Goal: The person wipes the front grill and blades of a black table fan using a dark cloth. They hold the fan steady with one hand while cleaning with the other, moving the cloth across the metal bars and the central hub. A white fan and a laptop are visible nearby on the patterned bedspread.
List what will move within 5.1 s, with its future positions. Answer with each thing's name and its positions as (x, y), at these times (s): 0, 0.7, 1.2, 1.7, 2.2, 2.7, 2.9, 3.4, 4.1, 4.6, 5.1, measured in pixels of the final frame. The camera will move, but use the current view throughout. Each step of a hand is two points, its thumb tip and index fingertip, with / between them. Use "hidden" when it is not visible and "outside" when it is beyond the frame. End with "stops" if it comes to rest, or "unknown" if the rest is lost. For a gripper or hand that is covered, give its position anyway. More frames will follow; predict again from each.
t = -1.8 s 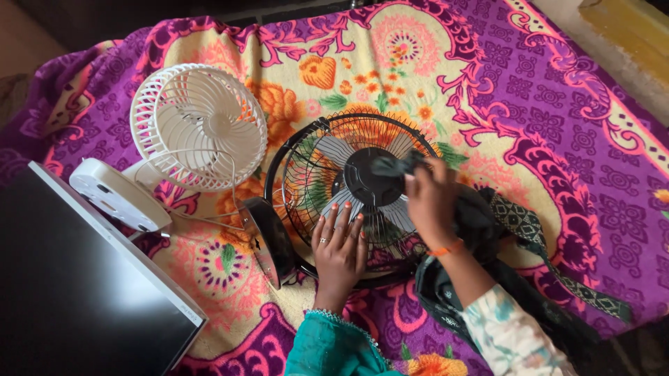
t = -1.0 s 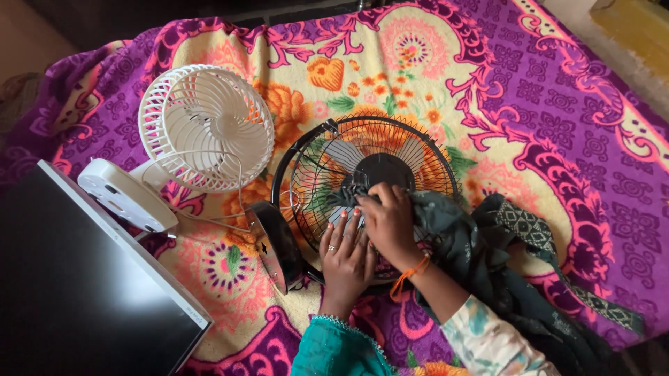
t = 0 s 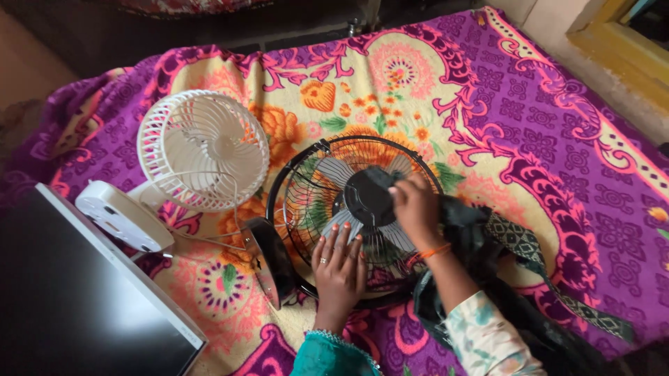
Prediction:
dark patterned cloth: (476, 251) (467, 248) (471, 245) (475, 266) (473, 249) (474, 289) (484, 263) (470, 249) (472, 251) (477, 257) (472, 266)
right hand: (393, 189)/(397, 186) (379, 187)/(378, 185) (386, 170)/(386, 169) (410, 198)/(411, 194) (348, 178)/(348, 175) (439, 222)/(425, 209) (392, 225)/(372, 216) (390, 177)/(380, 171) (377, 202)/(365, 194) (411, 182)/(412, 173) (442, 183)/(440, 174)

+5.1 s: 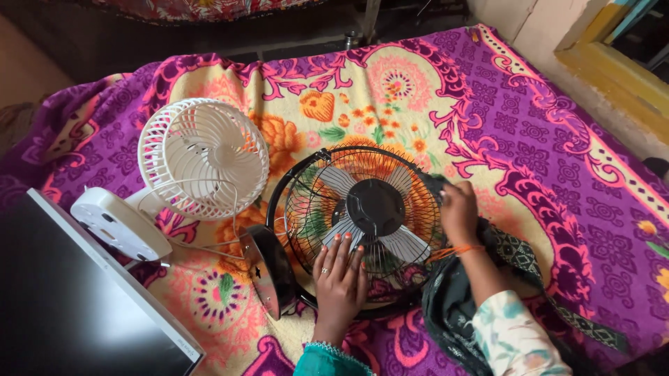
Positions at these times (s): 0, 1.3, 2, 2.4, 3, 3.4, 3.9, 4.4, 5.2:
black table fan: (361, 219) (357, 221) (361, 217) (357, 221) (360, 220) (354, 227) (354, 222) (367, 219) (387, 231)
dark patterned cloth: (468, 280) (479, 278) (475, 283) (457, 288) (460, 286) (464, 288) (438, 287) (442, 298) (448, 298)
left hand: (358, 266)/(358, 248) (357, 267)/(356, 249) (358, 268)/(357, 249) (355, 267)/(354, 250) (359, 269)/(352, 249) (374, 243)/(343, 227) (376, 248)/(344, 225) (381, 244)/(351, 219) (411, 256)/(385, 230)
right hand: (440, 196)/(437, 188) (444, 220)/(436, 207) (379, 262)/(383, 261) (446, 201)/(444, 192) (437, 216)/(441, 211) (414, 235)/(416, 224) (417, 204)/(417, 199) (417, 204)/(427, 207) (426, 228)/(431, 218)

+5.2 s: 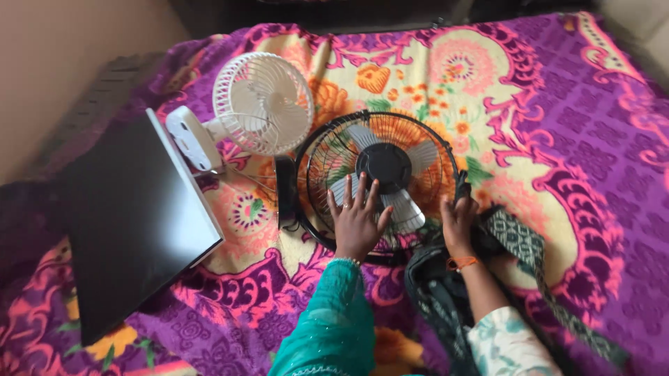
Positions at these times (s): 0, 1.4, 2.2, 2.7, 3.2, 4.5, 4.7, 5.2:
black table fan: (374, 181) (365, 185) (359, 205) (347, 220) (340, 219) stops
dark patterned cloth: (447, 274) (469, 291) (482, 317) (470, 324) (433, 285) (446, 289) (457, 299) (461, 303)
left hand: (390, 207)/(375, 181) (382, 216)/(367, 188) (344, 216)/(340, 193) (347, 215)/(331, 188) (342, 220)/(321, 199) (348, 220)/(321, 201) (346, 221)/(320, 202) (342, 223)/(316, 203)
right hand: (443, 201)/(454, 194) (470, 199)/(480, 198) (435, 260)/(433, 264) (368, 327)/(378, 328) (359, 211)/(367, 195) (423, 220)/(433, 225) (400, 275)/(401, 264) (428, 226)/(432, 214)

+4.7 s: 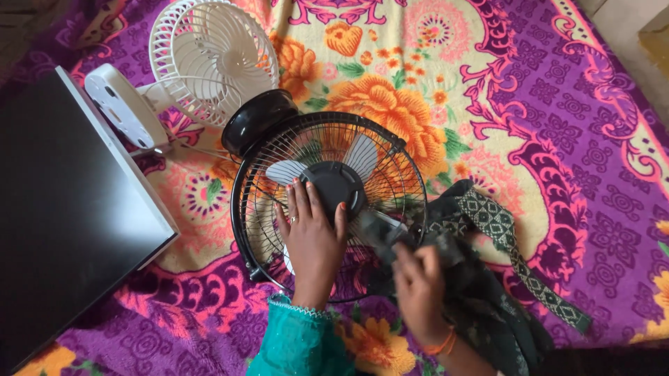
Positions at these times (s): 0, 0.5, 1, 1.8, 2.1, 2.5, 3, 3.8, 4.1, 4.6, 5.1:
dark patterned cloth: (460, 277) (461, 280) (454, 278) (454, 273) (460, 268) (465, 276) (458, 259) (460, 263) (456, 259) (463, 270) (456, 279)
left hand: (340, 205)/(305, 183) (337, 208)/(301, 184) (340, 210)/(306, 188) (338, 214)/(303, 190) (338, 214)/(305, 190) (337, 212)/(302, 188) (337, 214)/(305, 191) (338, 216)/(310, 191) (337, 216)/(308, 192) (336, 218)/(308, 193) (337, 222)/(309, 195)
right hand: (398, 258)/(398, 247) (425, 206)/(428, 193) (405, 191)/(411, 193) (414, 200)/(421, 193) (415, 215)/(417, 209) (435, 220)/(430, 226) (398, 160)/(401, 165) (373, 224)/(370, 223) (395, 177)/(400, 182) (391, 237)/(390, 222) (369, 249)/(375, 229)

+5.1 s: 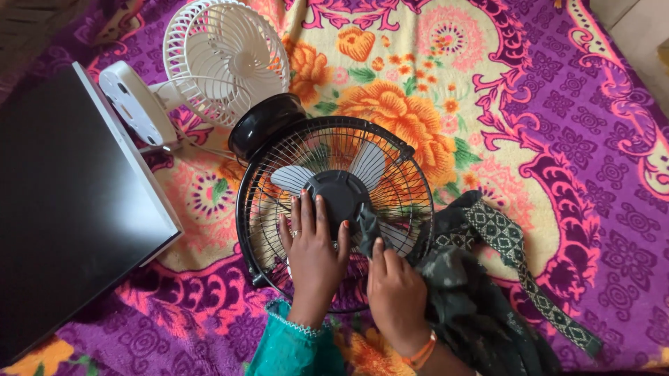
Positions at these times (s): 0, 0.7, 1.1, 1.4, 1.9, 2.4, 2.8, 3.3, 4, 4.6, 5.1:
black table fan: (333, 208) (331, 205) (331, 209) (331, 203) (332, 201) (329, 205) (330, 207) (332, 207) (348, 205) (361, 210) (350, 211)
dark patterned cloth: (462, 287) (459, 276) (449, 255) (459, 274) (464, 273) (456, 261) (452, 275) (471, 288) (473, 284) (482, 275) (471, 284)
left hand: (343, 225)/(316, 198) (346, 223)/(318, 197) (353, 227)/(326, 198) (354, 225)/(328, 197) (353, 225)/(326, 199) (352, 225)/(327, 199) (353, 225)/(329, 199) (347, 226)/(330, 205) (300, 217)/(282, 193) (410, 291)/(388, 249) (395, 174)/(366, 146)
right hand: (374, 253)/(381, 234) (375, 239)/(382, 220) (390, 155)/(397, 160) (385, 232)/(393, 225) (386, 226)/(396, 218) (420, 164)/(425, 175) (421, 187)/(425, 196) (427, 265)/(429, 255) (434, 224)/(444, 213) (394, 219)/(403, 210) (400, 261)/(410, 252)

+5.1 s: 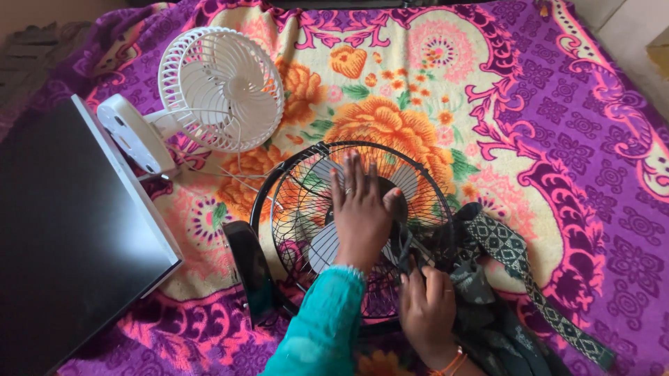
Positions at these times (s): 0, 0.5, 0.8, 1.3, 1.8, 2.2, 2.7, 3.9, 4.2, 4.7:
black table fan: (353, 225) (351, 224) (351, 218) (353, 213) (353, 214) (350, 212) (353, 214) (357, 208) (358, 205) (361, 204)
dark patterned cloth: (476, 298) (473, 285) (466, 280) (462, 264) (458, 267) (475, 293) (478, 303) (476, 279) (478, 274) (480, 281)
left hand: (397, 188)/(368, 160) (401, 212)/(375, 177) (382, 234)/(330, 206) (379, 236)/(327, 209) (384, 244)/(340, 210) (376, 240)/(338, 210) (371, 240)/(340, 212) (365, 234)/(349, 210) (376, 241)/(362, 215) (373, 245)/(357, 213)
right hand: (403, 274)/(413, 265) (421, 208)/(427, 198) (401, 209)/(403, 199) (389, 189)/(388, 187) (394, 182)/(397, 176) (413, 255)/(405, 235) (403, 287)/(396, 266) (439, 207)/(439, 197) (419, 221)/(420, 222) (434, 207)/(436, 213)

